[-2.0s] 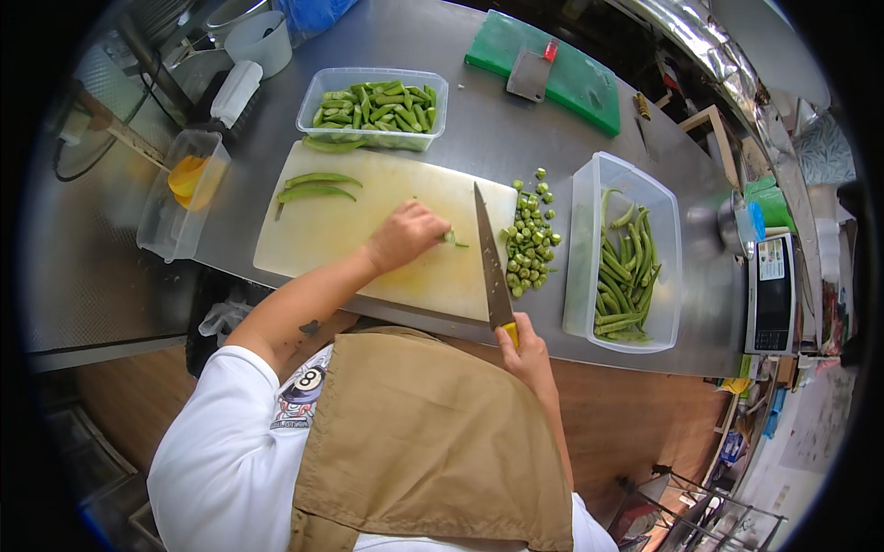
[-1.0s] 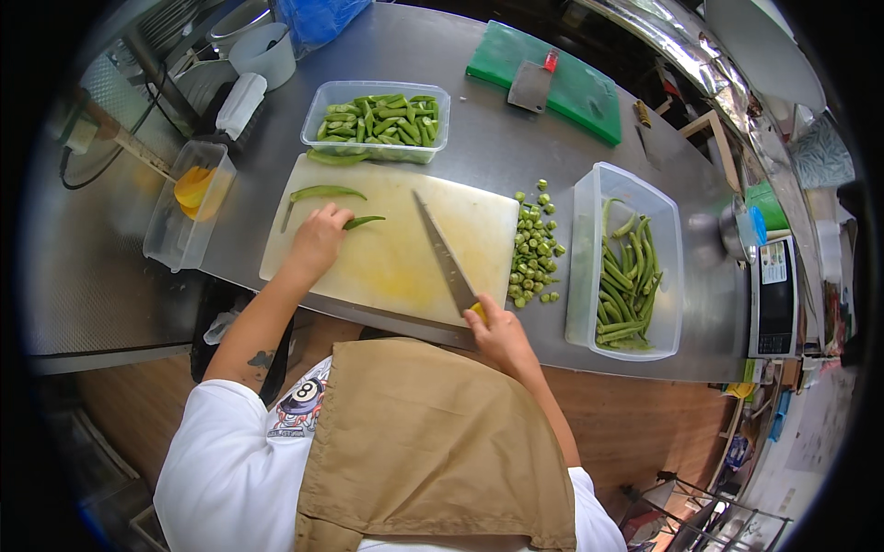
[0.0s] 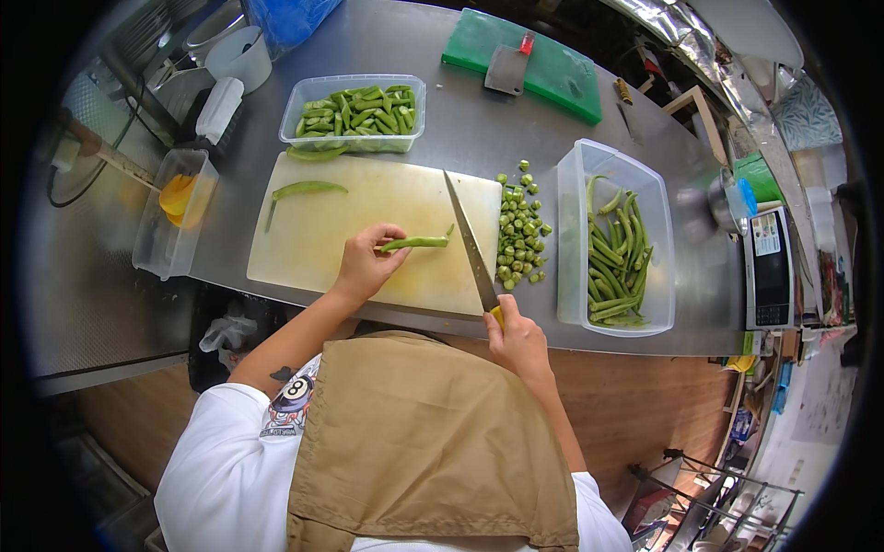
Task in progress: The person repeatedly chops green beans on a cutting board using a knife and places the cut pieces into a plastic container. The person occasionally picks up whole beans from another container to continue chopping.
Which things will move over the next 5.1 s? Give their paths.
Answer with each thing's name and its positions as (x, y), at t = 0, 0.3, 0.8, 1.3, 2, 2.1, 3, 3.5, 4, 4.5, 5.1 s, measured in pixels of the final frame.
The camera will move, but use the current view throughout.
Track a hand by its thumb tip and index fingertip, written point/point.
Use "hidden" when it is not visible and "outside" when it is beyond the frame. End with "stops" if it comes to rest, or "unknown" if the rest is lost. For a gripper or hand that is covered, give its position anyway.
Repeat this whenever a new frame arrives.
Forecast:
yellow-handled knife: (474, 254) (455, 244) (441, 283) (445, 286) (475, 249) (492, 257) (451, 282) (495, 274) (456, 267) (450, 265) (443, 267)
green okra pod: (413, 243) (410, 252) (407, 259) (404, 259) (418, 244) (431, 237) (390, 104) hidden hidden hidden hidden
green okra pod: (308, 186) (308, 186) (308, 186) (308, 186) (308, 186) (308, 186) (308, 186) (315, 187) (412, 242) (399, 250) (394, 261)
left hand: (407, 249)/(404, 234) (400, 263)/(396, 253) (389, 262)/(395, 255) (383, 262)/(392, 254) (421, 252)/(425, 230) (431, 250)/(433, 231) (414, 114)/(412, 100) (315, 198)/(318, 184) (406, 251)/(412, 234) (395, 258)/(389, 250) (382, 269)/(385, 262)
right hand: (487, 316)/(498, 303) (472, 314)/(482, 300) (482, 336)/(492, 326) (484, 341)/(489, 332) (496, 309)/(506, 298) (506, 320)/(516, 310) (475, 339)/(485, 328) (501, 328)/(511, 320) (476, 327)/(485, 313) stops

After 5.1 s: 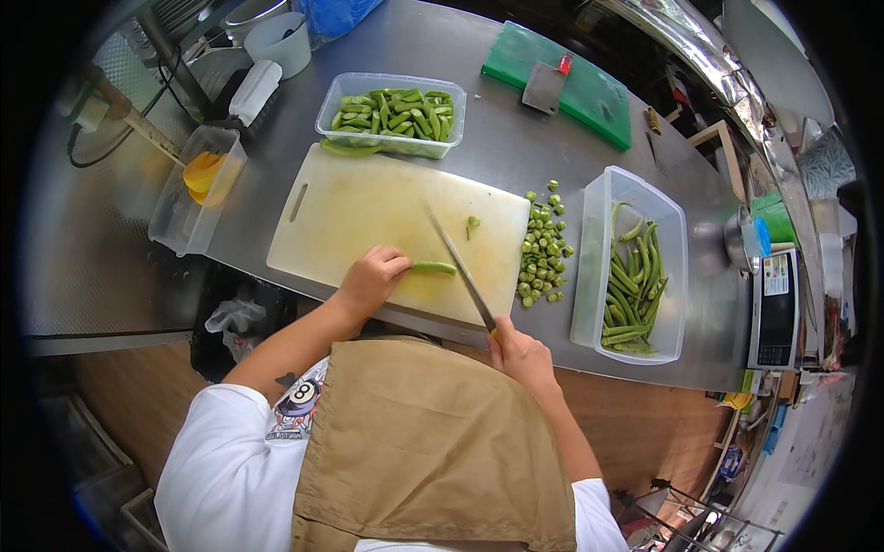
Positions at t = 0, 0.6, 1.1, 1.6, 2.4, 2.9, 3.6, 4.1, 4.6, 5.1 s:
yellow-handled knife: (466, 277) (454, 285) (464, 270) (495, 280) (465, 259) (501, 266) (481, 278) (469, 272) (455, 257) (454, 292)
green okra pod: (421, 266) (424, 265) (432, 258) (435, 169) hidden hidden hidden hidden hidden hidden
green okra pod: (349, 150) (349, 150) (349, 150) (349, 150) (349, 150) (352, 158) (449, 244) (422, 249) (421, 253) (420, 264)
left hand: (404, 272)/(408, 266) (399, 268)/(409, 261) (420, 266)/(424, 253) (433, 183)/(432, 174) (415, 141)/(417, 126) (351, 171)/(355, 154) (446, 248)/(451, 237) (407, 257)/(405, 247) (409, 267)/(406, 257) (397, 266)/(402, 258)
right hand: (491, 338)/(499, 327) (496, 341)/(502, 333) (495, 330)/(505, 318) (500, 343)/(511, 333) (482, 316)/(493, 303) (506, 322)/(516, 313) (496, 338)/(506, 327) (487, 338)/(497, 324) (469, 319)/(481, 309) (500, 351)/(504, 340)

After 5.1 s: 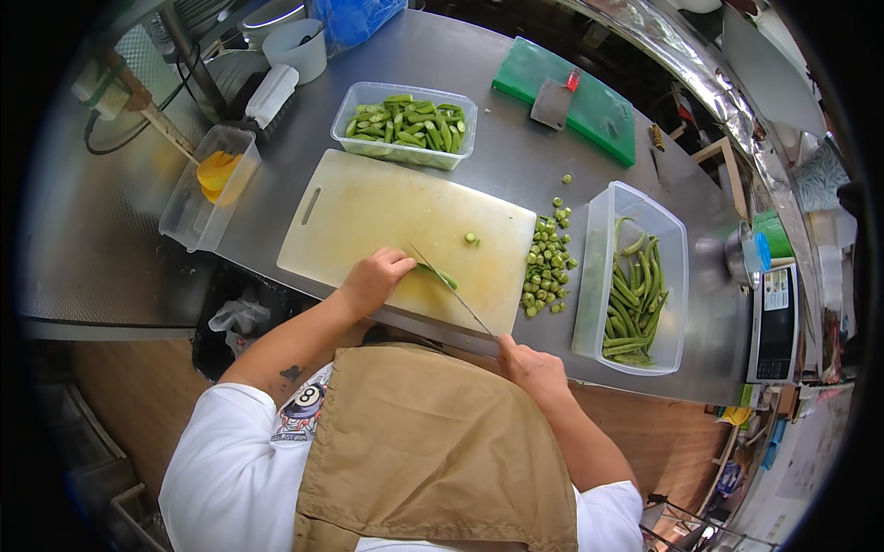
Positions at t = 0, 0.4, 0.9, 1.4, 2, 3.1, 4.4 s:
yellow-handled knife: (460, 299) (454, 290) (464, 268) (499, 286) (490, 273) (543, 310) (529, 334)
green okra pod: (430, 270) (423, 269) (435, 251) (446, 247) (451, 115) hidden hidden
left hand: (405, 273)/(410, 265) (403, 272)/(409, 265) (425, 265)/(429, 247) (437, 249)/(438, 236) (454, 127)/(450, 114) (606, 243)/(625, 225) (609, 278)/(632, 276)
right hand: (504, 358)/(508, 348) (494, 347)/(498, 339) (492, 328)/(502, 316) (498, 344)/(508, 336) (493, 322)/(503, 314) (531, 356)/(539, 351) (522, 367)/(526, 360)

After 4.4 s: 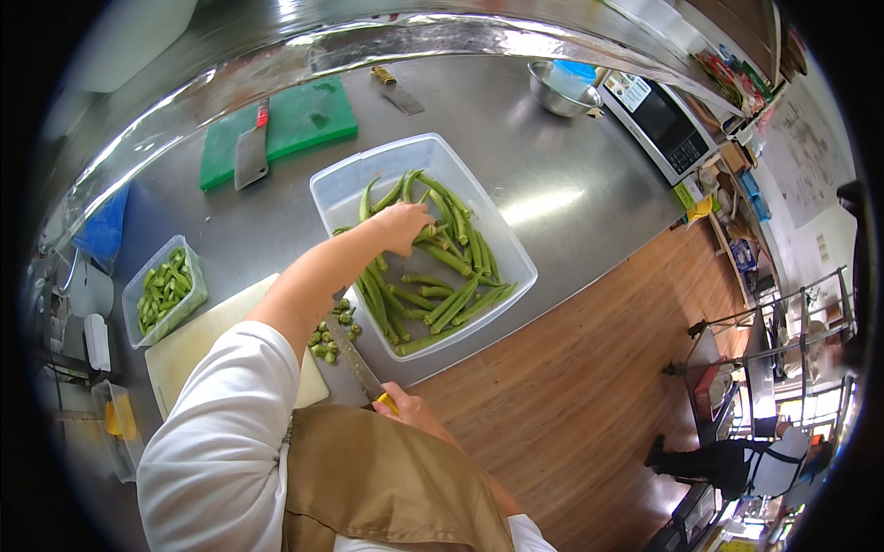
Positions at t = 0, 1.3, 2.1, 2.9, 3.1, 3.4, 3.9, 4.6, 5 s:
yellow-handled knife: (360, 368) (305, 354) (303, 355) (282, 344) (275, 353) (280, 351) (295, 389) (295, 352) (308, 361)
bunch of okra pods: (425, 237) (181, 376) (171, 381) stops
green okra pod: hidden (199, 381) (263, 368) (227, 371) (255, 382) (259, 388) (268, 384) (274, 365) (217, 338)
left hand: (406, 250)/(429, 225) (203, 390)/(183, 367) (276, 367)/(272, 357) (225, 377)/(210, 356) (246, 391)/(238, 380) (247, 399)/(244, 392) (249, 396)/(250, 386) (276, 372)/(267, 352) (223, 339)/(214, 329)
right hand: (374, 403)/(382, 389) (333, 392)/(342, 375) (339, 402)/(343, 380) (318, 386)/(324, 370) (316, 400)/(319, 382) (321, 397)/(320, 381) (351, 420)/(351, 407) (342, 402)/(342, 383) (343, 410)/(349, 393)

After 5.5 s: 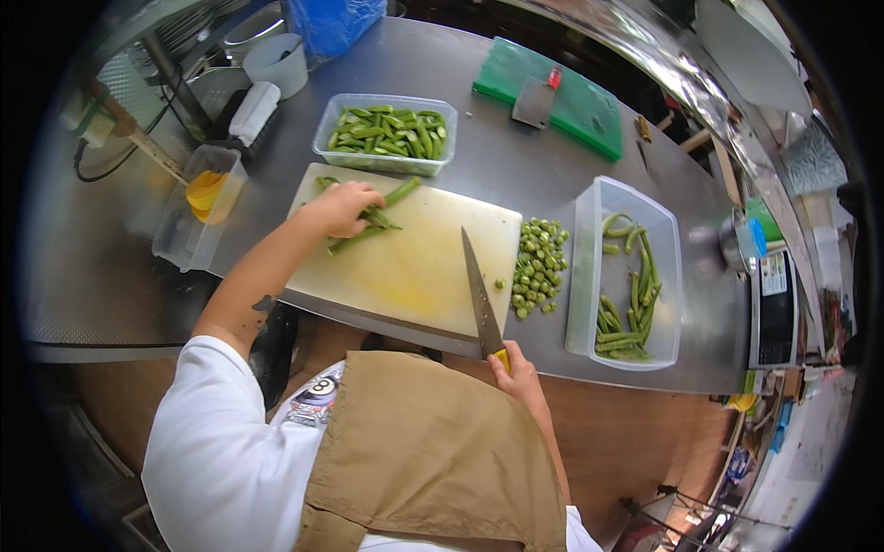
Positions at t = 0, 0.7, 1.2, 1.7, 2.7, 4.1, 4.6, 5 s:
yellow-handled knife: (482, 304) (501, 290) (477, 266) (457, 276) (473, 309) (501, 308) (495, 286) (497, 301)
green okra pod: (374, 215) (453, 273) (454, 275) (427, 269) (447, 284) (450, 250) (403, 168) hidden
green okra pod: (354, 239) (354, 239) (354, 239) (354, 239) (354, 239) (354, 239) (354, 239) (395, 249)
left hand: (369, 219)/(379, 206) (453, 278)/(458, 271) (455, 278)/(459, 265) (422, 266)/(408, 248) (425, 285)/(435, 278) (445, 250)/(449, 236) (404, 182)/(398, 171) (389, 251)/(401, 245)
right hand: (491, 356)/(501, 347) (502, 348)/(514, 339) (478, 321)/(492, 314) (466, 330)/(478, 320) (503, 371)/(513, 360) (504, 370)/(514, 361) (499, 335)/(509, 325) (498, 356)/(509, 346)

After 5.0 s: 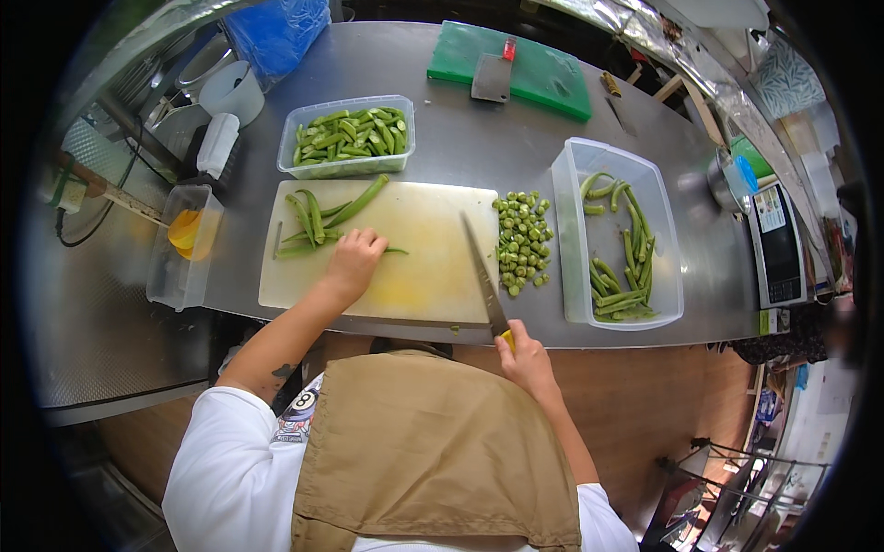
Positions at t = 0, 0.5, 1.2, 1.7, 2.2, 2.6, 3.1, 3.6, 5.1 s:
yellow-handled knife: (486, 283) (528, 301) (506, 300) (501, 263) (475, 267) (464, 267) (449, 268) (449, 263) (464, 301)
green okra pod: (370, 250) (395, 256) (395, 256) (424, 259) (434, 250) (423, 264) (431, 272) (439, 281) (425, 276)
left hand: (371, 253)/(382, 245) (444, 326)/(448, 326) (446, 250)/(453, 234) (417, 264)/(426, 253) (430, 258)/(434, 237) (416, 271)/(412, 262) (392, 274)/(396, 265) (404, 265)/(408, 259) (405, 276)/(414, 269)
right hand: (498, 339)/(507, 326) (531, 365)/(541, 352) (511, 361)/(522, 346) (503, 312)/(515, 302) (487, 327)/(499, 315) (480, 331)/(490, 314) (463, 316)/(465, 298) (458, 319)/(463, 286) (497, 361)/(505, 346)

